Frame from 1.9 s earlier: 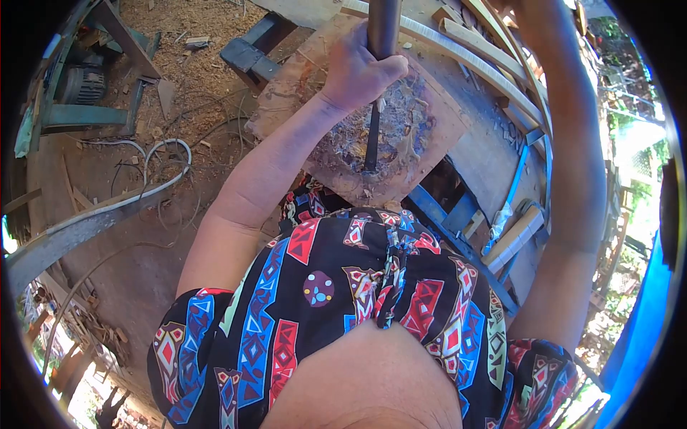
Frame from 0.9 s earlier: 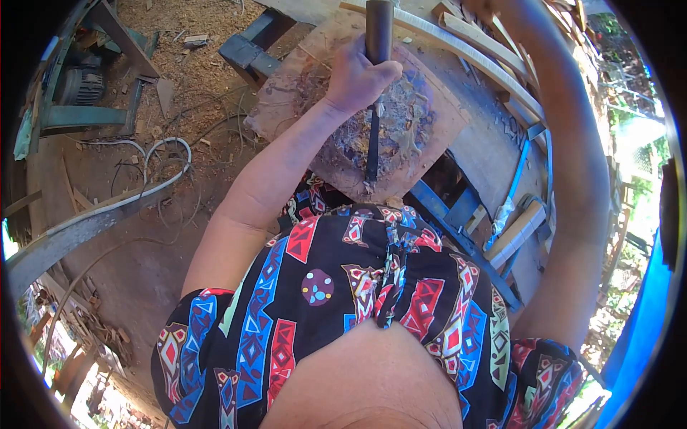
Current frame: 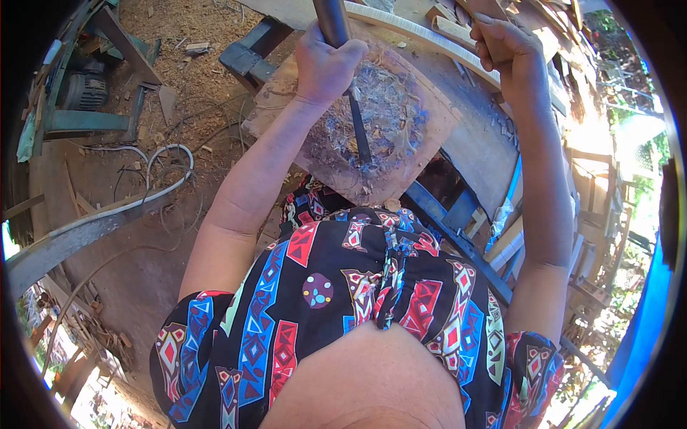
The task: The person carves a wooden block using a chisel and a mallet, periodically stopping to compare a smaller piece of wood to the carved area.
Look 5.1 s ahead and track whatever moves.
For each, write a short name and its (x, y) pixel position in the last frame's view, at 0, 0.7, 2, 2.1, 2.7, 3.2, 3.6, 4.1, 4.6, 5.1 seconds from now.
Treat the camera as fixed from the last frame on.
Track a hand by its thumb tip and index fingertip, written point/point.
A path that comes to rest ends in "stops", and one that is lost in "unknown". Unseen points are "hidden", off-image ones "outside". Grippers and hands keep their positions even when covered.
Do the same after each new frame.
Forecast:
wood-handled chisel: (348, 75) (350, 74) (370, 75) (369, 73) (364, 74) (372, 75) (378, 79) (371, 81) (365, 81) (304, 95)
rough wooden mallet piece: (488, 24) outside (453, 21) (453, 18) outside hidden hidden hidden (442, 54) (411, 58)
left hand: (360, 43)/(346, 42) (366, 50)/(352, 45) (394, 59)/(378, 49) (392, 56)/(377, 47) (384, 59)/(371, 49) (393, 59)/(380, 49) (398, 62)/(385, 53) (392, 62)/(381, 57) (386, 58)/(373, 56) (311, 64)/(301, 51)
right hand: (491, 26)/(478, 30) (386, 1)/outside (468, 48)/(462, 20) (471, 45)/(464, 21) outside outside outside outside (436, 79)/(434, 76) (406, 89)/(415, 70)

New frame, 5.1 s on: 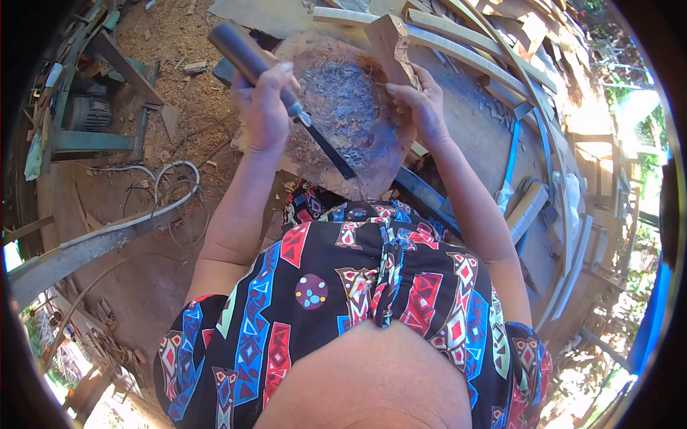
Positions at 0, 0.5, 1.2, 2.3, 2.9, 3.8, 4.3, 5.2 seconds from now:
wood-handled chisel: (288, 103) (308, 84) (319, 75) (334, 77) (314, 79) (328, 76) (335, 79) (341, 88)
rough wooden mallet piece: (395, 56) (392, 54) (391, 51) hidden (385, 51) outside outside outside
left hand: (291, 72)/(281, 61) (310, 52)/(297, 49) (328, 44)/(317, 42) (350, 55)/(337, 51) (317, 48)/(307, 46) (342, 54)/(327, 52) (349, 61)/(335, 55) (356, 66)/(341, 55)
right hand: (392, 88)/(401, 68) (386, 86)/(397, 64) (393, 78)/(399, 61) outside (397, 77)/(394, 67) outside outside outside

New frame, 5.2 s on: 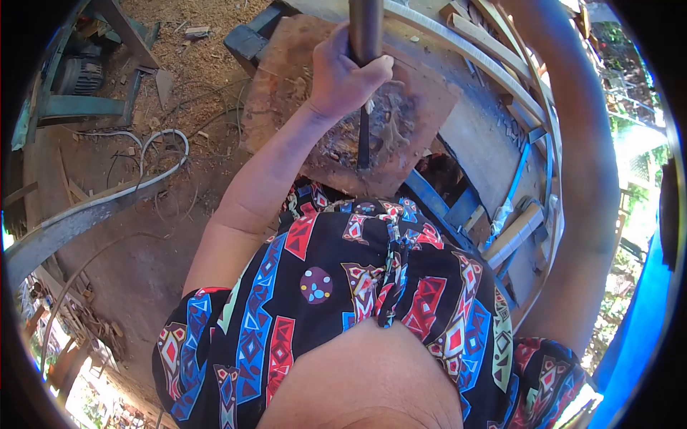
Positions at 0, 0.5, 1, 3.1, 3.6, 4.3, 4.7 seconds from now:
wood-handled chisel: (366, 80) (345, 78) (319, 87) (323, 87) (326, 87) (329, 87) (339, 89)
rough wooden mallet piece: outside (427, 1) (372, 41) (301, 11) (310, 12) (321, 14) (329, 11)
square hollowed wooden block: (349, 107) (349, 107) (328, 120) (336, 116) stops
left hand: (386, 62)/(371, 47) (363, 55)/(353, 45) (329, 56)/(316, 54) (337, 66)/(323, 64) unknown
right hand: outside (408, 21)/outside (380, 78)/(395, 35) outside unknown

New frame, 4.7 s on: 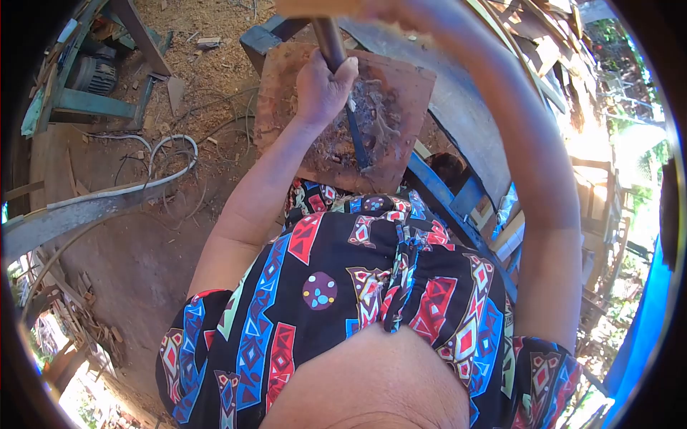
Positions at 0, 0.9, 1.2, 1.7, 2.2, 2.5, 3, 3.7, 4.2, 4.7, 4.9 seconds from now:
wood-handled chisel: (345, 86) (302, 173) (323, 213) (238, 146) (336, 148) (351, 150) (330, 106) (355, 135) (225, 147) (236, 190) (241, 188)
rough wooden mallet piece: (333, 6) (373, 42) (366, 45) (370, 44) (369, 39) (371, 36) (369, 36) (377, 36) stops
square hollowed wooden block: (343, 118) (327, 118) (327, 122) (326, 122) (318, 114) (317, 111) (323, 120) (326, 111) stops
left hand: (354, 61)/(340, 64) (332, 167)/(313, 142) (350, 220)/(327, 180) (257, 135)/(234, 113) (357, 159)/(351, 145) (368, 161)/(359, 150) (357, 120)/(356, 106) (373, 145)/(368, 130) (250, 130)/(240, 131) (251, 160)/(245, 156) (253, 156)/(248, 155)
right hand: outside (374, 73)/(387, 46) (369, 75)/(386, 46) (370, 74)/(385, 48) (374, 64)/(382, 50) (375, 62)/(380, 49) (374, 60)/(376, 48) (381, 58)/(383, 51) (384, 55)/(386, 50) (386, 52)/(389, 48) (390, 55)/(391, 53)

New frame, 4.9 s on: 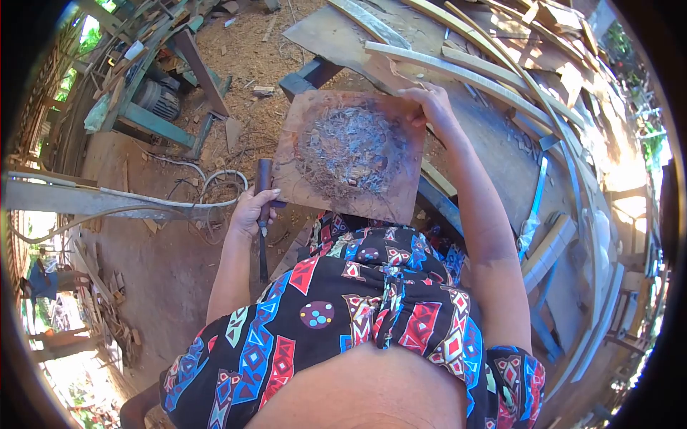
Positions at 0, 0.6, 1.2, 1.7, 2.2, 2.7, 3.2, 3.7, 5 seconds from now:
wood-handled chisel: (263, 218) (303, 135) (353, 97) (349, 128) (349, 117) (346, 133) (356, 129) (359, 129) (415, 81)
rough wooden mallet piece: (394, 75) (479, 129) (496, 175) (495, 173) (492, 171) (492, 168) (492, 164) (494, 164) (474, 176)
square hollowed wooden block: (350, 154) (402, 144) (425, 149) (424, 148) (418, 146) (415, 140) (420, 135) (424, 135) (418, 145)
left hand: (277, 189)/(273, 189) (331, 115)/(325, 117) (389, 97)/(371, 90) (390, 143)/(368, 85) (380, 127)/(368, 111) (377, 125)/(376, 112) (389, 123)/(381, 115) (382, 117)/(380, 114) (399, 22)/(414, 45)
right hand: (401, 91)/(406, 91) (478, 147)/(481, 141) (486, 192)/(493, 184) (483, 190)/(493, 182) (479, 191)/(496, 182) (467, 191)/(494, 184) (464, 189)/(504, 180) (468, 193)/(507, 179) (466, 203)/(496, 180)

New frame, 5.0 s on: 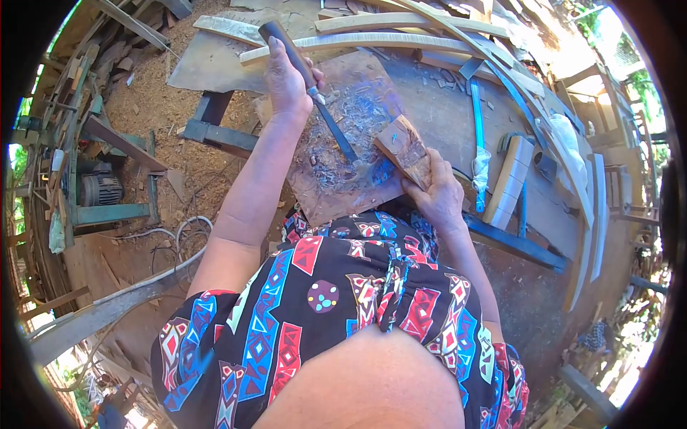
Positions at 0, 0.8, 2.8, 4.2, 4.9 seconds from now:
wood-handled chisel: (310, 89) (298, 99) (300, 105) (283, 105) (284, 111)
rough wooden mallet piece: (406, 153) (406, 153) hidden hidden outside
left hand: (269, 37)/(296, 50) (292, 59)/(284, 68) (280, 67)/(278, 72) (254, 53)/(255, 55) (256, 60)/(255, 75)
right hand: (408, 183)/(430, 148) (407, 183)/(427, 150) outside outside outside

